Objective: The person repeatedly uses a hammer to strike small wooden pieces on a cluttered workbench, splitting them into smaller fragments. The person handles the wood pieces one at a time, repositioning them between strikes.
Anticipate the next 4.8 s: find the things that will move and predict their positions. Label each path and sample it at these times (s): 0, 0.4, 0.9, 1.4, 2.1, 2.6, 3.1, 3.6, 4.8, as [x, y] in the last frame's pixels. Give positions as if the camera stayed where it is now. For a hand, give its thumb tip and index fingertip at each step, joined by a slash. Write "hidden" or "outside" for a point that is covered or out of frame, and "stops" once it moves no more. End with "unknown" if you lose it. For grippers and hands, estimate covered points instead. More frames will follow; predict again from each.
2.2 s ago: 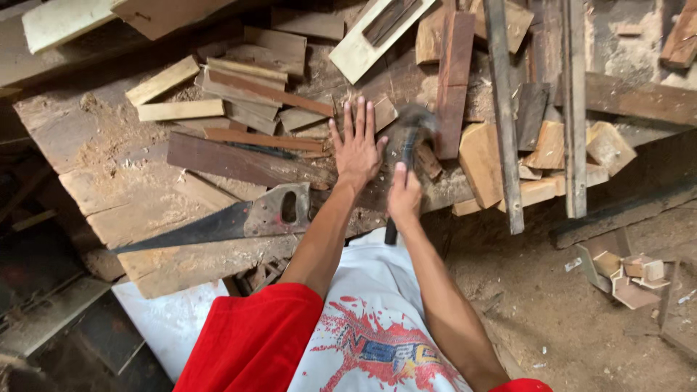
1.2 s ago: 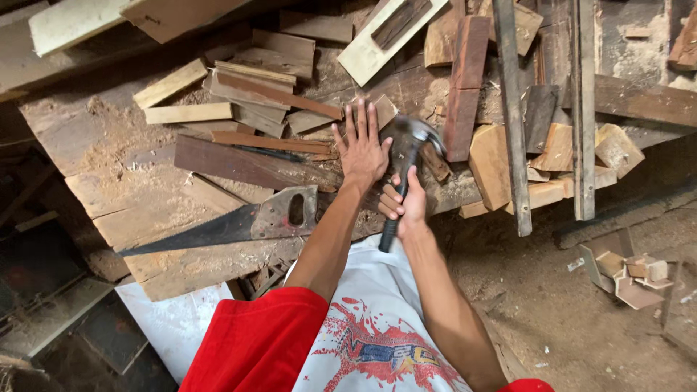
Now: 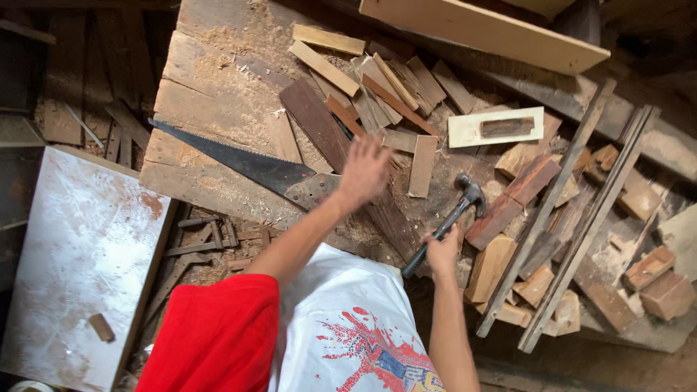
claw hammer with black handle: [448, 221] [444, 221] [447, 235] [446, 240] [469, 251] [475, 265] [479, 269] [483, 287] [482, 256]
thin reddish-brown wood strip: [399, 105] [399, 105] [399, 105] [436, 99] [515, 211] [516, 197] [455, 173] [517, 268] [500, 250]
grey-brown wood slat: hidden hidden hidden hidden [450, 250] [415, 225] stops
rough split wood chunk: hidden hidden hidden [408, 144] [408, 158] [408, 168] [382, 160] [369, 154] [369, 154]
left hand: [383, 171]/[391, 144] [364, 123]/[408, 89] [366, 153]/[383, 105] [379, 135]/[388, 114] [459, 226]/[447, 200] [413, 175]/[408, 154] [364, 170]/[362, 164] [446, 253]/[446, 244] [428, 229]/[420, 233]
right hand: [428, 235]/[444, 221] [428, 236]/[449, 225] [431, 244]/[449, 241] [431, 245]/[447, 245] [461, 257]/[467, 251] [467, 268]/[471, 261] [466, 274]/[466, 274] [472, 298]/[474, 300] [474, 274]/[473, 273]

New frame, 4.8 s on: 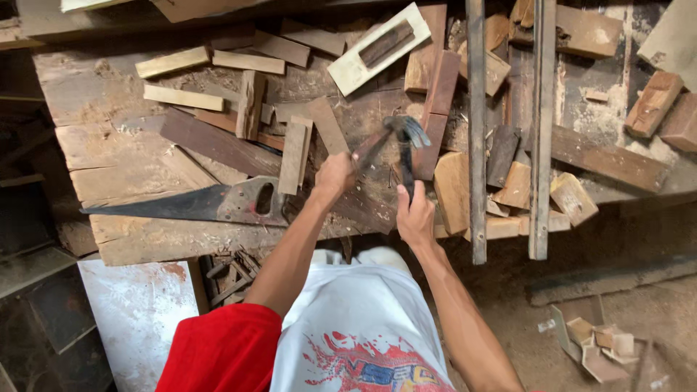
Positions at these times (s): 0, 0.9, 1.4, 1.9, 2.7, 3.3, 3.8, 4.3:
claw hammer with black handle: [407, 169] [404, 170] [392, 183] [389, 182] [393, 182] stops
left hand: [357, 163]/[355, 171] [356, 157]/[354, 161] [350, 166]/[346, 164] [353, 152]/[347, 157] [354, 158]/[349, 157] [357, 159]/[350, 158] [360, 158]/[353, 160] [373, 146]/[373, 128]
right hand: [403, 190]/[407, 189] [399, 188]/[410, 187] [390, 199]/[402, 196] [387, 194]/[399, 194] [389, 191]/[394, 197] [384, 191]/[398, 187] stops

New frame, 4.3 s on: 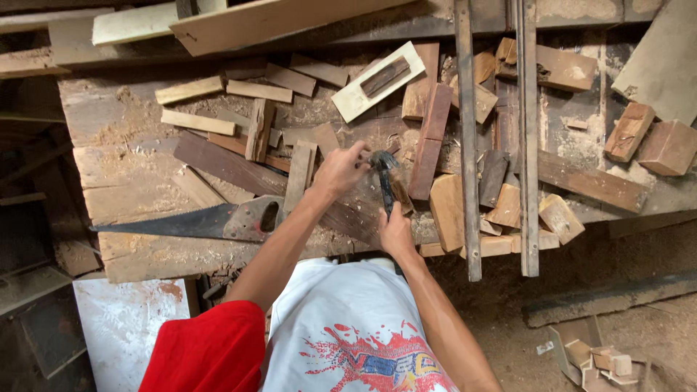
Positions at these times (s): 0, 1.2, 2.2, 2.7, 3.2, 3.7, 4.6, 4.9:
claw hammer with black handle: [388, 196] [411, 222] [437, 193] [433, 191] [452, 195] [454, 198] [477, 195] [421, 204]
thin reddish-brown wood strip: [367, 162] [383, 93] stops
grey-brown wood slat: [300, 176] [309, 164] [400, 151] [391, 153] [393, 158] stops
left hand: [369, 164]/[368, 148] [323, 173]/[293, 147] [398, 157]/[406, 140] [391, 159]/[400, 143] [389, 163]/[401, 144] [389, 164]/[400, 144] stops
right hand: [382, 209]/[390, 208] [403, 227]/[409, 238] [425, 215]/[428, 223] [419, 212]/[426, 208] [423, 210]/[425, 218] [421, 211]/[428, 224] [446, 224]/[447, 237] [412, 222]/[416, 230]

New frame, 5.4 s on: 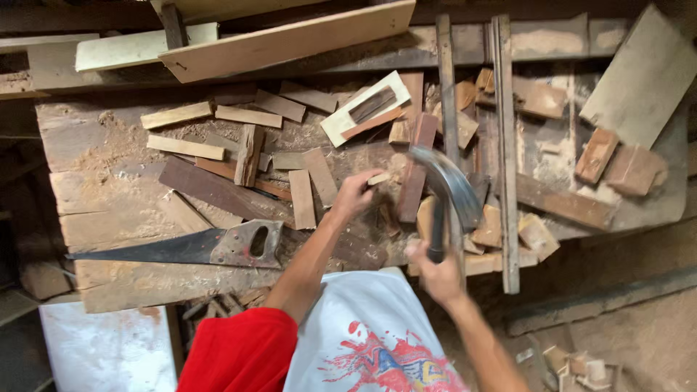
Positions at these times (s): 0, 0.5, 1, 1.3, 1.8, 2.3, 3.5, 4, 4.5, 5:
claw hammer with black handle: [440, 212] [546, 308] [458, 258] [421, 228] [505, 287] [420, 224] [396, 212] [430, 223] [423, 222] [417, 221]
grey-brown wood slat: [378, 182] [380, 181] [381, 183] [382, 184] [380, 185] [363, 172] [370, 179] stops
pale pinkish wood slat: [302, 199] [302, 199] [302, 199] [302, 199] [302, 199] [302, 199] [311, 209] [355, 156] [357, 159] [362, 183]
left hand: [372, 185]/[384, 167] [375, 184]/[386, 168] [374, 189]/[387, 171] [377, 190]/[391, 173] [374, 190]/[387, 173] [370, 166]/[373, 158] [322, 203]/[314, 175] [350, 143]/[338, 131] [366, 177]/[365, 159] [361, 184]/[366, 164]
right hand: [410, 240]/[416, 250] [446, 249]/[443, 258] [427, 249]/[437, 257] [409, 253]/[416, 262] [425, 253]/[434, 271] [408, 265]/[418, 275] [384, 258]/[397, 264] [407, 266]/[417, 278] [403, 264]/[416, 275] [399, 266]/[412, 277]

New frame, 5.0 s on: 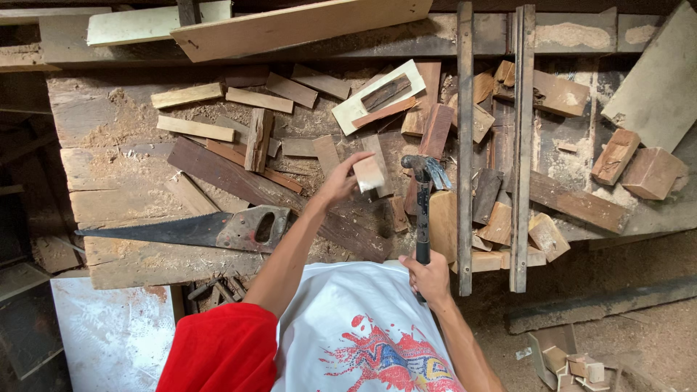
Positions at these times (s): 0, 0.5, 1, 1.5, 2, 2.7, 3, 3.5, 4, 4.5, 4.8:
claw hammer with black handle: [423, 215] [424, 219] [418, 209] [415, 197] [393, 204] [392, 199] [386, 200] [394, 205] [389, 194] [381, 202] [385, 202]
pale pinkish wood slat: [368, 174] [374, 153] [376, 165] [361, 160] [358, 166] stops
left hand: [367, 175]/[373, 155] [370, 169]/[372, 166] [372, 170]/[382, 160] [354, 164]/[363, 150] [351, 169]/[360, 151] [354, 166]/[360, 153] [350, 168]/[361, 155] [357, 164]/[363, 152] [356, 168]/[359, 161] [354, 163]/[361, 155] [355, 166]/[365, 154]
right hand: [402, 259]/[415, 270] [402, 262]/[416, 272] [405, 251]/[415, 264] [414, 241]/[407, 252] [403, 236]/[403, 245] [398, 226]/[400, 230] [398, 225]/[401, 225] [403, 234]/[405, 238] [395, 229]/[397, 233] stops

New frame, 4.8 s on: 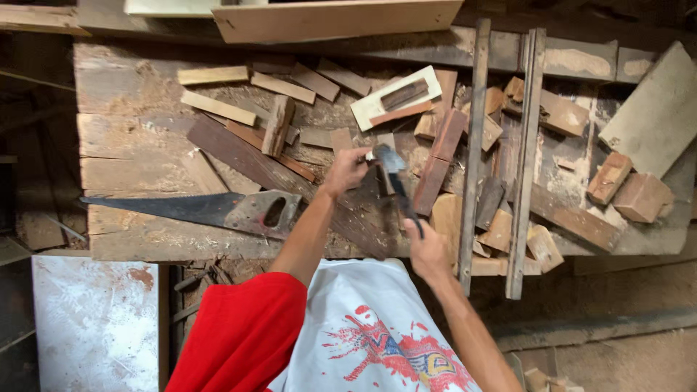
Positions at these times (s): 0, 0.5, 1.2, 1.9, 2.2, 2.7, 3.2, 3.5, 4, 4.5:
claw hammer with black handle: [400, 194] [420, 193] [431, 215] [420, 205] [392, 198] [403, 198] [380, 214] [399, 209] [466, 195] [419, 200]
pale pinkish wood slat: [370, 157] [379, 143] [398, 160] stops
flat tan wood slat: [342, 151] [342, 151] [342, 149] [365, 164] [362, 167] [363, 160] [360, 162] [364, 157] [414, 149] [409, 147]
rough split wood chunk: [278, 126] [278, 126] [278, 126] [278, 126] [278, 126] [278, 126] [278, 126] [278, 126] [278, 126] [295, 124]
left hand: [368, 161]/[378, 150] [377, 156]/[378, 140] [359, 165]/[329, 143] [367, 166]/[376, 156] [370, 163]/[377, 154] [371, 159]/[374, 152] [372, 163]/[374, 154] [366, 163]/[374, 152] [413, 162]/[392, 131] [305, 152]/[281, 124]
right hand: [412, 220]/[414, 226] [426, 228]/[423, 245] [433, 238]/[427, 263] [421, 242]/[418, 256] [401, 229]/[404, 233] [403, 226]/[403, 236] [396, 239]/[400, 236] [408, 232]/[411, 231] [469, 228]/[458, 251] [428, 229]/[426, 252]

